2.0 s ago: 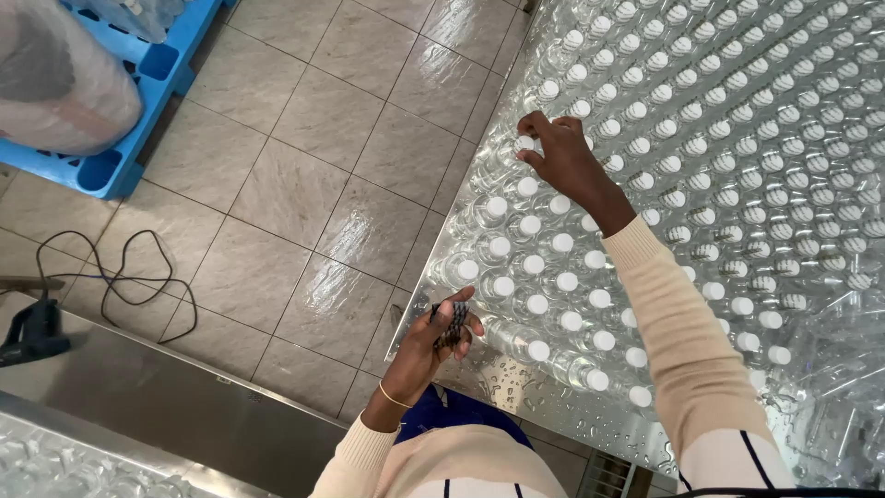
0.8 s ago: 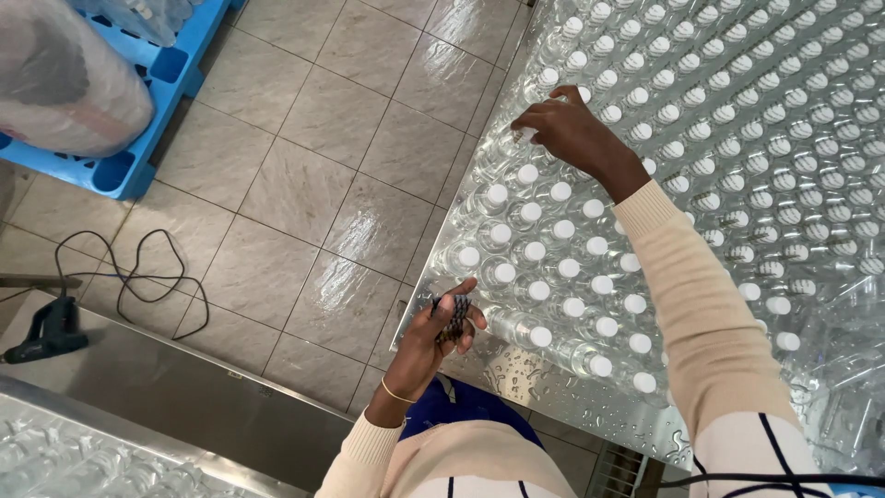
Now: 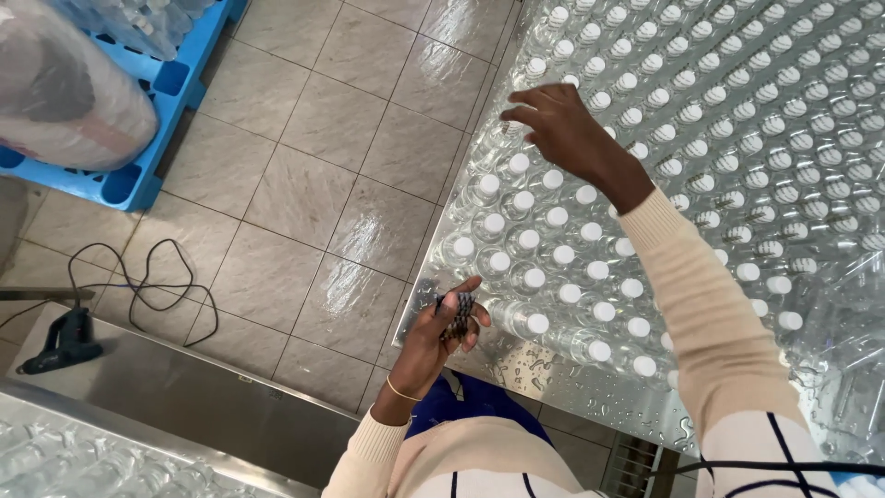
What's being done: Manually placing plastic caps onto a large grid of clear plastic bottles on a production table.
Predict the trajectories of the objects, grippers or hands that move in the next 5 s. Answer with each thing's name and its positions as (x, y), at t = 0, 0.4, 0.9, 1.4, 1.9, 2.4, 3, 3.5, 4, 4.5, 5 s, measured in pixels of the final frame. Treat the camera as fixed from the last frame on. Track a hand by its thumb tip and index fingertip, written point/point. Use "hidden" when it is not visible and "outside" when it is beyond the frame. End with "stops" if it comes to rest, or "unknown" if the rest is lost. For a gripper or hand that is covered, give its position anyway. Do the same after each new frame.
bundle of black-printed plastic cap seals: (456, 314) (499, 326) (495, 324) (459, 324) (467, 319) (476, 316) (500, 320) (509, 324) (483, 325) (486, 321) (516, 329)
clear plastic cap seal: hidden hidden (510, 293) (517, 153) (522, 161) stops
clear plastic cap seal: hidden hidden hidden hidden hidden hidden hidden (526, 298) (550, 169) (555, 177) (554, 178)
left hand: (452, 296)/(478, 278) (500, 296)/(531, 312) (494, 301)/(519, 293) (454, 305)/(480, 287) (463, 298)/(487, 284) (472, 296)/(494, 287) (495, 302)/(522, 307) (511, 304)/(536, 292) (483, 304)/(504, 290) (488, 301)/(507, 287) (520, 303)/(539, 327)
right hand: (529, 138)/(504, 118) (509, 310)/(504, 295) (516, 290)/(511, 271) (523, 149)/(517, 138) (519, 175)/(525, 143) (519, 174)/(514, 153) (507, 325)/(503, 297) (531, 304)/(527, 283) (559, 164)/(554, 152) (552, 192)/(560, 174) (524, 315)/(520, 299)

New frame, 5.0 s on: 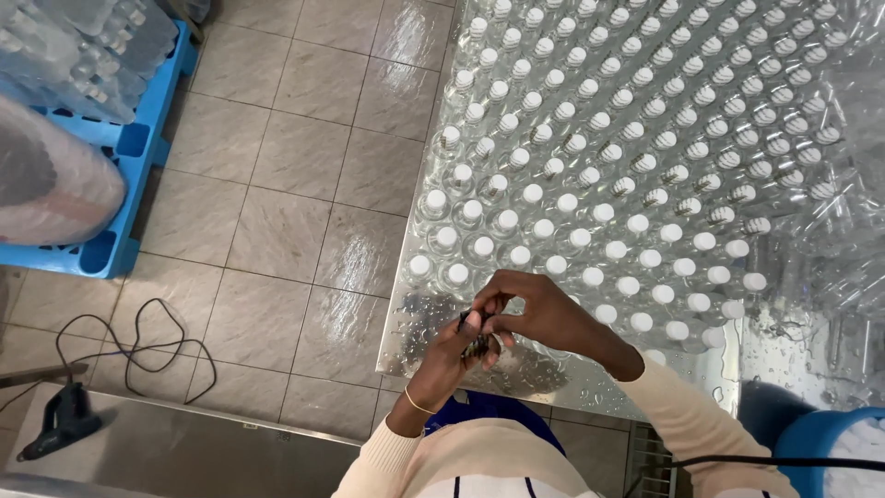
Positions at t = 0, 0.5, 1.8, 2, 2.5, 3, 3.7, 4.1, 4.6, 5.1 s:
bundle of black-printed plastic cap seals: (477, 339) (469, 331) (457, 334) (465, 332) (507, 336) (492, 333) (488, 334) (488, 333) (493, 333) (546, 346)
clear plastic cap seal: hidden hidden hidden hidden (520, 308) (566, 184) (568, 202) stops
left hand: (476, 313)/(501, 333) (465, 308)/(486, 297) (453, 315)/(476, 299) (462, 313)/(485, 296) (513, 311)/(536, 309) (492, 312)/(510, 296) (488, 315)/(505, 300) (490, 315)/(507, 300) (494, 314)/(511, 301) (557, 324)/(579, 321)
right hand: (482, 324)/(476, 309) (536, 187)/(536, 173) (531, 204)/(538, 195) (539, 210)/(545, 196) (523, 321)/(524, 301) (575, 182)/(569, 169) (566, 213)/(574, 193) (568, 214)/(568, 188) (569, 220)/(569, 188) (561, 335)/(558, 317)

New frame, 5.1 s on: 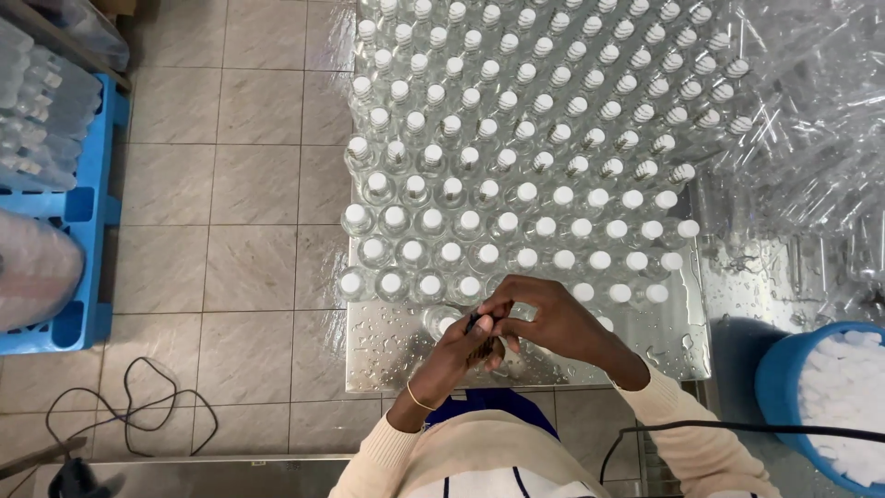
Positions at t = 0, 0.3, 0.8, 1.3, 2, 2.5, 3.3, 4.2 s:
bundle of black-printed plastic cap seals: (484, 339) (489, 336) (446, 342) (449, 337) (444, 343) (437, 345) (458, 349) (491, 346)
clear plastic cap seal: hidden (500, 306) (523, 185) stops
left hand: (488, 316)/(514, 307) (490, 314)/(513, 298) (441, 323)/(461, 302) (446, 318)/(469, 296) (438, 324)/(465, 303) (433, 326)/(459, 307) (454, 330)/(481, 316) (491, 326)/(508, 304)
right hand: (491, 327)/(484, 310) (509, 314)/(505, 292) (531, 180)/(524, 168) (529, 198)/(537, 194) (532, 201)/(531, 179) (524, 204)/(519, 183) (479, 339)/(481, 311) (572, 196)/(572, 188)

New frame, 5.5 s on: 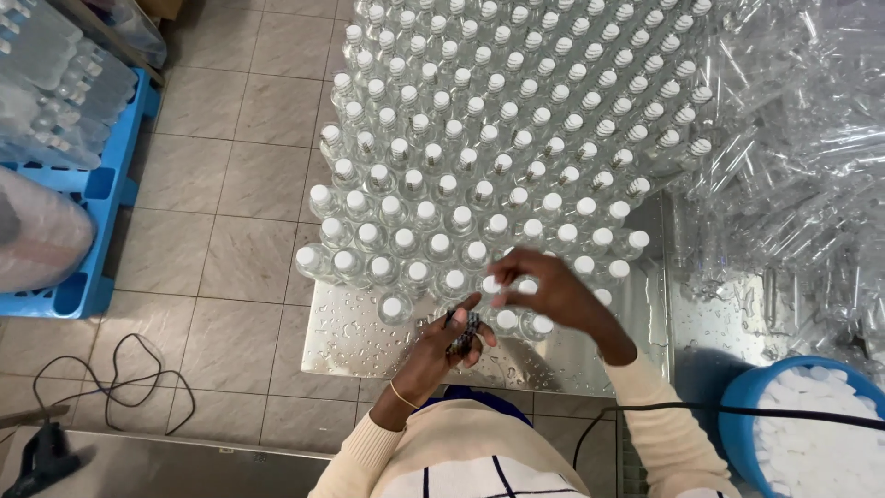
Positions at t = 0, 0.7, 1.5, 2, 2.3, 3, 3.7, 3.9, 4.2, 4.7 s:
bundle of black-printed plastic cap seals: (463, 332) (471, 337) (450, 335) (458, 335) (487, 333) (537, 342) (509, 345) (505, 344) (492, 342) (497, 361)
clear plastic cap seal: hidden hidden hidden hidden hidden (583, 232) (578, 204) stops
left hand: (462, 310)/(481, 296) (476, 311)/(493, 300) (451, 312)/(469, 299) (459, 312)/(478, 299) (489, 308)/(506, 298) (542, 320)/(551, 307) (509, 324)/(522, 309) (504, 324)/(519, 310) (490, 321)/(509, 308) (509, 338)/(539, 342)
right hand: (495, 306)/(493, 279) (560, 201)/(558, 187) (549, 207)/(556, 189) (551, 211)/(552, 189) (547, 247)/(548, 229) (602, 235)/(601, 221) (587, 211)/(590, 193) (589, 212)/(585, 191) (589, 220)/(590, 188) (511, 355)/(510, 332)

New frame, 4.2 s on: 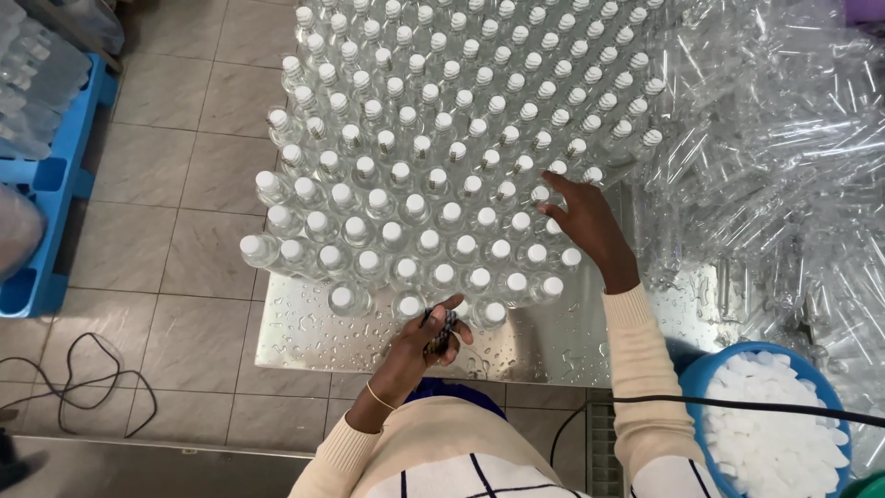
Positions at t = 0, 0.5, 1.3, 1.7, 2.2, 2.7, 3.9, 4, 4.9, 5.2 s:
bundle of black-printed plastic cap seals: (440, 331) (442, 348) (466, 335) (479, 332) (474, 336) (457, 337) (528, 341) (528, 339) (507, 329) (500, 327)
clear plastic cap seal: hidden hidden (586, 179) (579, 197) stops
clear plastic cap seal: hidden hidden hidden hidden hidden hidden hidden (543, 316) (606, 219) (598, 227)
left hand: (436, 308)/(459, 296) (454, 325)/(486, 329) (471, 314)/(485, 299) (481, 310)/(492, 296) (474, 314)/(484, 298) (455, 319)/(470, 302) (547, 325)/(558, 321) (545, 320)/(561, 322) (514, 308)/(520, 296) (506, 307)/(515, 294)
right hand: (540, 208)/(541, 176) (454, 342)/(454, 319) (592, 183)/(591, 165) (582, 195)/(590, 192) (579, 201)/(576, 202) (568, 212)/(580, 198) (545, 333)/(544, 310) (546, 323)/(545, 304) (610, 217)/(613, 208) (597, 235)/(598, 219)

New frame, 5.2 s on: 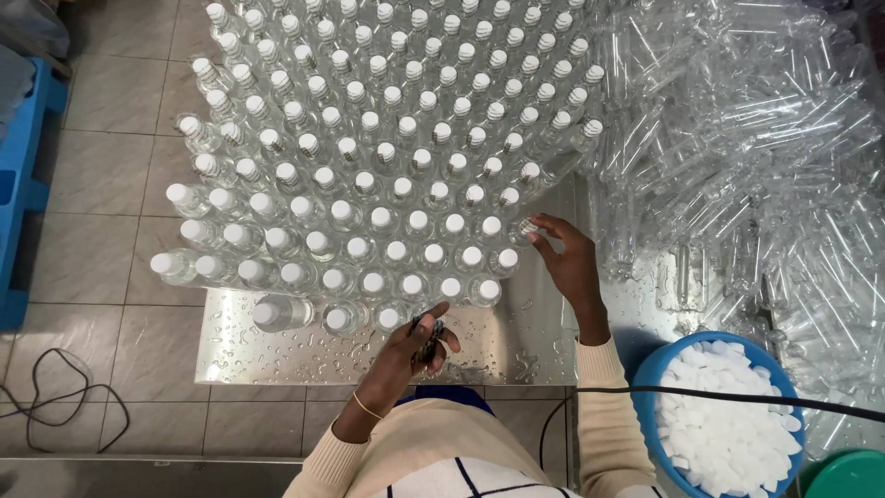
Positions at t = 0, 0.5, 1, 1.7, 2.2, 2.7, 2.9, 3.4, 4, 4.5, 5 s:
bundle of black-printed plastic cap seals: (427, 339) (422, 347) (428, 345) (420, 357) (391, 356) (398, 355) (399, 353) (405, 349) (414, 346) (428, 342) (415, 360)
clear plastic cap seal: hidden hidden hidden (461, 302) (487, 222) stops
left hand: (428, 319)/(447, 302) (421, 324)/(440, 312) (428, 324)/(445, 307) (423, 334)/(444, 318) (388, 332)/(411, 313) (393, 329)/(416, 313) (394, 328)/(418, 311) (401, 325)/(424, 309) (410, 321)/(433, 305) (425, 319)/(450, 309) (423, 339)/(451, 329)
right hand: (530, 236)/(532, 219) (524, 237)/(541, 211) (506, 272)/(511, 251) (463, 305)/(462, 288) (493, 218)/(484, 212) (488, 234)/(488, 209) (489, 233)/(483, 214) (487, 235)/(482, 216) (520, 254)/(528, 229) (549, 276)/(558, 262) (428, 346)/(427, 327)

